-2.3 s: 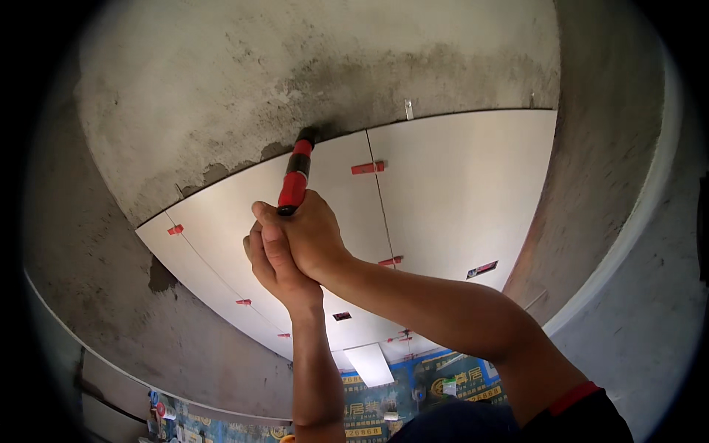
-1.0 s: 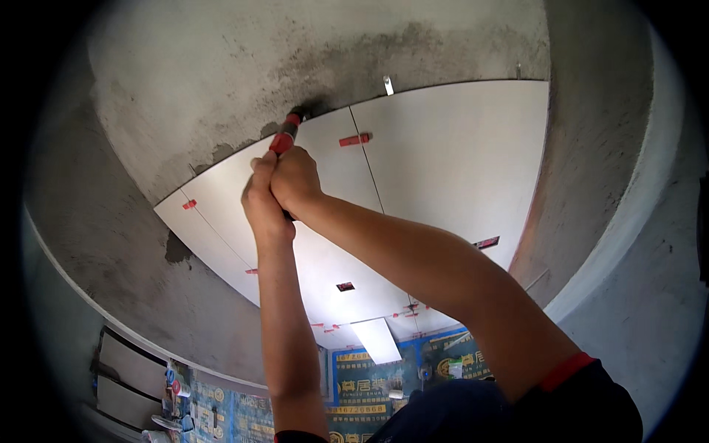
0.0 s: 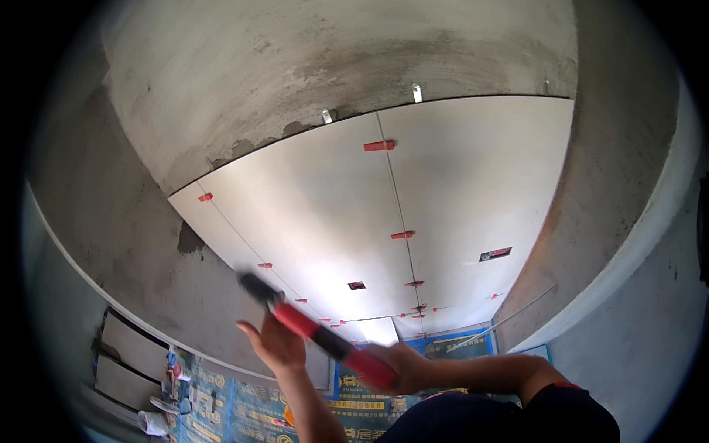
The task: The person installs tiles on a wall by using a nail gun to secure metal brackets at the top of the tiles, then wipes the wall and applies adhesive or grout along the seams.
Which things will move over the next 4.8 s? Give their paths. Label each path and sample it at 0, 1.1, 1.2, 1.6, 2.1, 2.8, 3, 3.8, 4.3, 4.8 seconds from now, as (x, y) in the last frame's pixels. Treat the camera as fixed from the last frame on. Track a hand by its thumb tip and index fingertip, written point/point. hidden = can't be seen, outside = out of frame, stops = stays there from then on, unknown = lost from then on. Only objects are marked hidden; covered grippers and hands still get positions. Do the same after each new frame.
red and black nail gun: (321, 336) (409, 388) (412, 384) (432, 372) (400, 390) (399, 380) (397, 374) (284, 389) (381, 385) (420, 369)
left hand: (238, 319)/(277, 297) (370, 392)/(381, 393) (375, 395)/(391, 395) (380, 415)/(377, 404) (378, 405)/(353, 393) (331, 409)/(333, 403) (323, 415)/(324, 412) (233, 421)/(237, 420) (334, 407)/(345, 405) (368, 403)/(375, 398)
right hand: (363, 392)/(353, 357) (442, 387)/(443, 383) (446, 386)/(447, 381) (467, 373)/(467, 372) (425, 381)/(419, 381) (389, 376)/(388, 378) (401, 383)/(389, 378) (318, 389)/(314, 376) (420, 369)/(413, 360) (456, 370)/(452, 360)

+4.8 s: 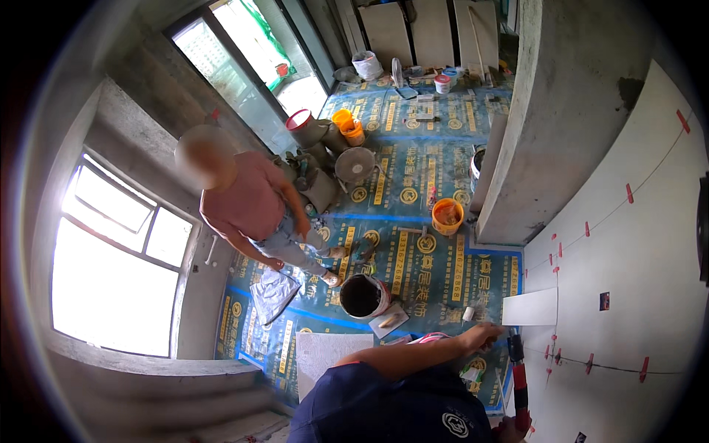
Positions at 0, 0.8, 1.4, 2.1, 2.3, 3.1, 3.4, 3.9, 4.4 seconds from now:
red and black nail gun: (520, 384) (504, 389) (486, 312) (512, 304) (529, 311) (671, 254) hidden hidden hidden
left hand: (501, 330)/(503, 336) (492, 311)/(496, 316) (503, 263)/(505, 265) (550, 259)/(556, 263) (567, 247)/(576, 262) (578, 200)/(580, 198) (570, 206)/(568, 210) (558, 212)/(558, 216) (563, 218)/(563, 221)
right hand: (506, 420)/(517, 418) (497, 418)/(508, 414) (471, 330)/(478, 337) (487, 321)/(479, 326) (496, 326)/(498, 329) (633, 274)/(642, 288) unknown

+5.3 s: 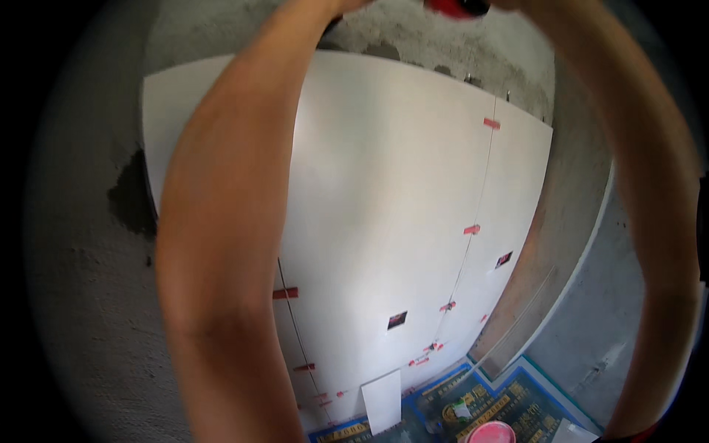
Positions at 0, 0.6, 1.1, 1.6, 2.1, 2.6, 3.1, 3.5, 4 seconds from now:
red and black nail gun: (443, 7) (326, 27) (463, 13) (599, 52) (465, 427) outside outside outside outside
left hand: outside outside outside outside (447, 404)/(461, 415) outside outside outside outside
right hand: outside outside outside outside outside/(511, 434) outside outside outside outside

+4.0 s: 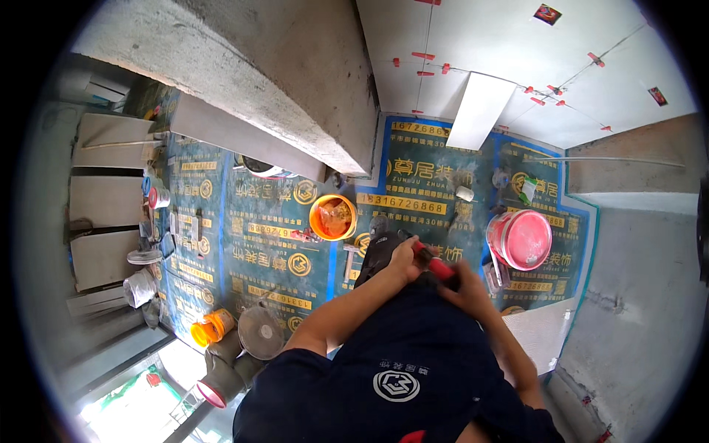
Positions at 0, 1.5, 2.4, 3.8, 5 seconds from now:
red and black nail gun: (439, 268) (334, 231) stops
left hand: (410, 236)/(420, 240) (349, 280)/(347, 282) (429, 48)/(434, 51) outside (517, 114)/(516, 122)
right hand: (442, 287)/(454, 266) (450, 302)/(448, 303) unknown

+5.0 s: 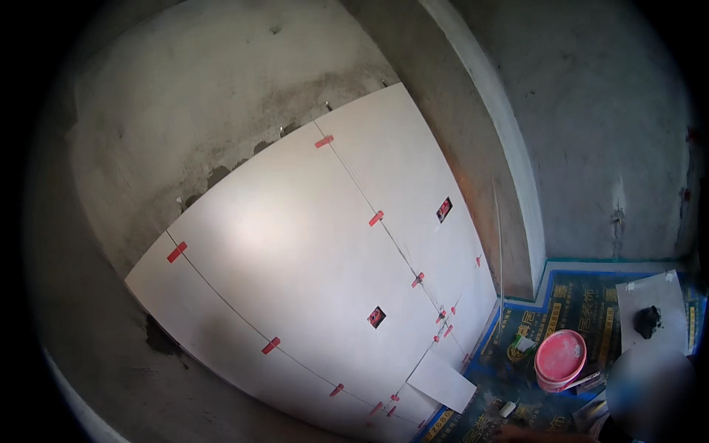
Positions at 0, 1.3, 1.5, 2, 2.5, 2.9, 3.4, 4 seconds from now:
left hand: (432, 379)/(439, 379) (496, 440)/outside (497, 425)/(496, 433) outside outside outside outside outside
right hand: (486, 438)/(487, 435) outside/(511, 441) (509, 431)/(511, 428) (547, 432)/(547, 440) (581, 412)/(586, 416) (558, 425)/(564, 425) outside outside

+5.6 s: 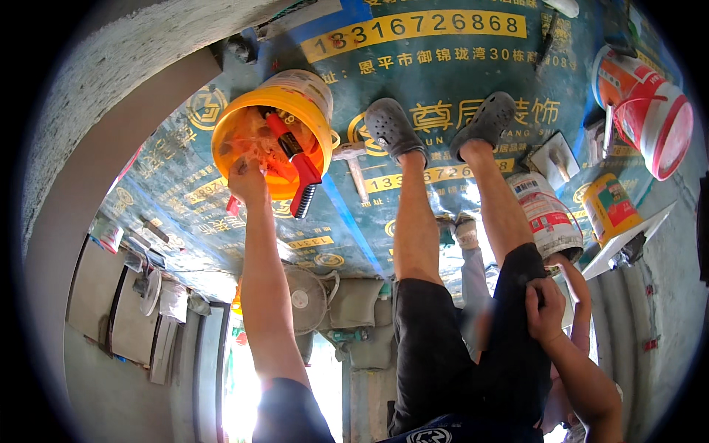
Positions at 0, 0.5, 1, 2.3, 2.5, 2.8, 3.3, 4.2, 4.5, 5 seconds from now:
bunch of clear plastic tile leveling clips: (248, 159) (237, 171) (573, 358) hidden hidden hidden hidden hidden hidden hidden
left hand: (252, 157)/(247, 154) (237, 185)/(233, 164) (552, 357)/(563, 307) unknown
right hand: (533, 286)/(533, 288) (528, 284)/(530, 281) (592, 379)/(619, 346) unknown

